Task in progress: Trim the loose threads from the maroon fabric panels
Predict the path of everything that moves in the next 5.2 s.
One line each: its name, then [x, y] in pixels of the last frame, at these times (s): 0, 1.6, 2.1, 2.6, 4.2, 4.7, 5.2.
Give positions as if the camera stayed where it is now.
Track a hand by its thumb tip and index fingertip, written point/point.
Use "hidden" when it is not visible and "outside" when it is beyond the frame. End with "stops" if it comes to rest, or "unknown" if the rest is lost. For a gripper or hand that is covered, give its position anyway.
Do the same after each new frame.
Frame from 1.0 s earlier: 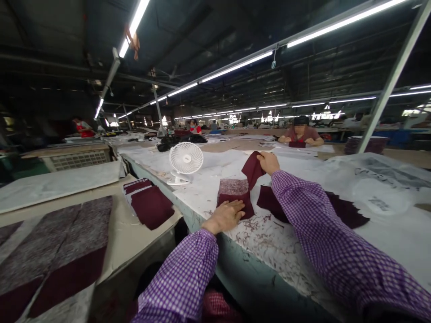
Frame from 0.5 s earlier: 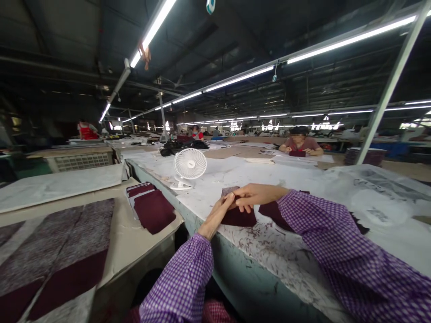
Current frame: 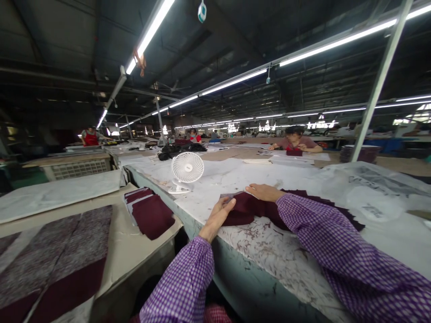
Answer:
maroon fabric panel: [241, 209] [222, 216] hidden hidden [228, 208] [182, 198] [230, 208]
small stack of grey-edged maroon panels: hidden [239, 201] [242, 195] [250, 208] [250, 212] [243, 213] [249, 215]
left hand: [233, 199]/[231, 198] [216, 207]/[217, 207] unknown
right hand: [245, 191]/[246, 190] [241, 193]/[241, 194] [246, 181]/[244, 179] [246, 199]/[242, 192] [252, 207]/[246, 202] [252, 205]/[248, 202] [249, 205]/[253, 205]

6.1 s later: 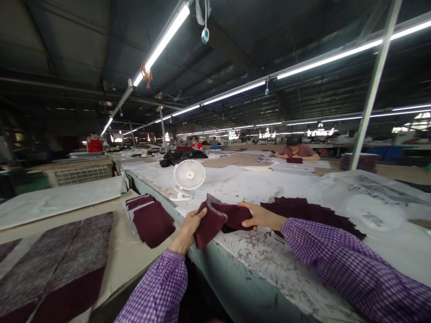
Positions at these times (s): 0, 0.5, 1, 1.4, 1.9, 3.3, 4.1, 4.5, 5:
maroon fabric panel: [209, 224] [206, 225] [203, 226] [211, 245] [204, 223] [253, 260] stops
small stack of grey-edged maroon panels: [236, 217] [234, 217] [233, 219] [225, 215] stops
right hand: [243, 223]/[238, 203] [239, 225]/[232, 213] [240, 230]/[230, 217] [249, 209]/[245, 204] [233, 227]/[226, 222] [258, 229]/[255, 228] [257, 230]/[253, 230] [259, 225]/[254, 227] [255, 229]/[253, 230]

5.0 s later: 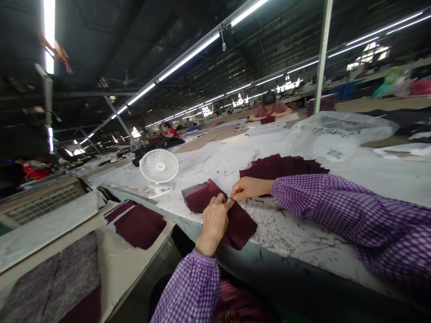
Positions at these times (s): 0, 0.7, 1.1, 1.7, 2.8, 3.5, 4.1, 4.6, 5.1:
maroon fabric panel: [238, 225] [233, 229] [242, 211] [242, 212] [240, 216] [237, 220] [236, 222] [240, 216] [260, 180]
left hand: [227, 205]/[236, 202] [225, 205]/[229, 203] [226, 197]/[229, 195] [228, 199]/[229, 196] [220, 209]/[223, 210] [209, 221]/[214, 221] [210, 231]/[211, 214] [205, 227]/[205, 218] [213, 207]/[214, 208]
right hand: [235, 199]/[235, 200] [239, 193]/[235, 193] [234, 183]/[228, 187] [231, 193]/[229, 197] [236, 200]/[222, 207] [237, 203]/[215, 214] [233, 206]/[214, 214] [237, 203]/[234, 202] [254, 168]/[248, 161]

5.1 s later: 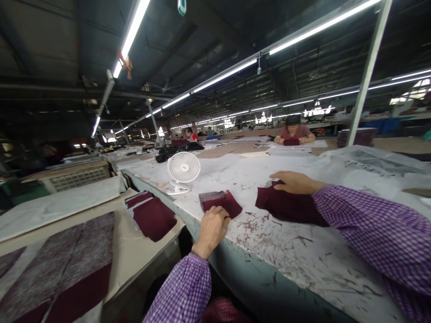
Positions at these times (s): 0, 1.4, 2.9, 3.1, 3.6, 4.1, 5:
maroon fabric panel: [222, 203] [181, 199] [243, 243] [244, 239] [248, 241] stops
left hand: [229, 216]/[230, 218] [176, 196]/[177, 202] [221, 209]/[224, 216] [218, 204]/[219, 206] [242, 214]/[244, 214] [241, 215]/[245, 214] [240, 215]/[244, 218]
right hand: [276, 188]/[270, 179] [227, 205]/[224, 205] [240, 217]/[245, 218] [242, 215]/[248, 216] [253, 206]/[250, 209] [249, 211]/[247, 213] [246, 213]/[241, 215]

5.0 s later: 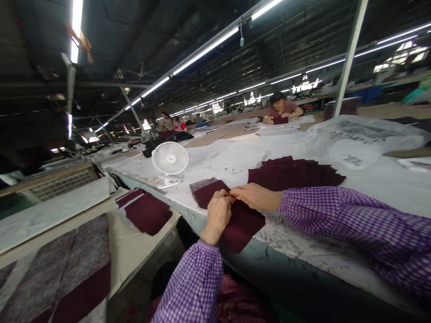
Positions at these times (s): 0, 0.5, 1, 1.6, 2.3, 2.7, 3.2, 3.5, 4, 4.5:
maroon fabric panel: [241, 224] [239, 225] [238, 224] [247, 213] [246, 214] [245, 215] [243, 217] [246, 213] [270, 179] hidden
left hand: [232, 199]/[237, 202] [221, 207]/[225, 207] [218, 208]/[222, 211] [224, 203]/[227, 205] [220, 205]/[221, 204] [218, 208]/[222, 211] [213, 208]/[218, 209] [210, 207]/[212, 201] [218, 202]/[221, 197] [207, 194]/[211, 195]
right hand: [237, 197]/[233, 200] [238, 199]/[230, 203] [237, 204]/[223, 209] [239, 193]/[230, 186] [234, 201]/[226, 200] [233, 203]/[225, 206] [237, 205]/[218, 211] [233, 206]/[221, 199] [264, 167]/[261, 161] [225, 184]/[217, 178]

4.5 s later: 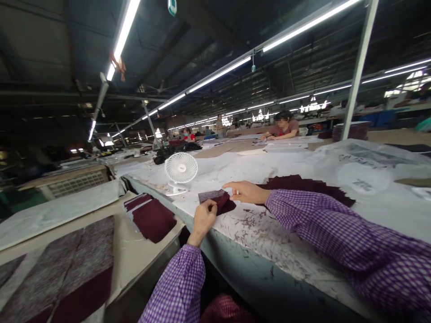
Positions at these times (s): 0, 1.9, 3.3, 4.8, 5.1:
maroon fabric panel: [217, 201] hidden [246, 242] [250, 239] [251, 239]
right hand: [232, 197]/[225, 190] [199, 219]/[198, 226] [245, 221]/[235, 201] [256, 209]/[250, 210] [254, 208]/[248, 210]

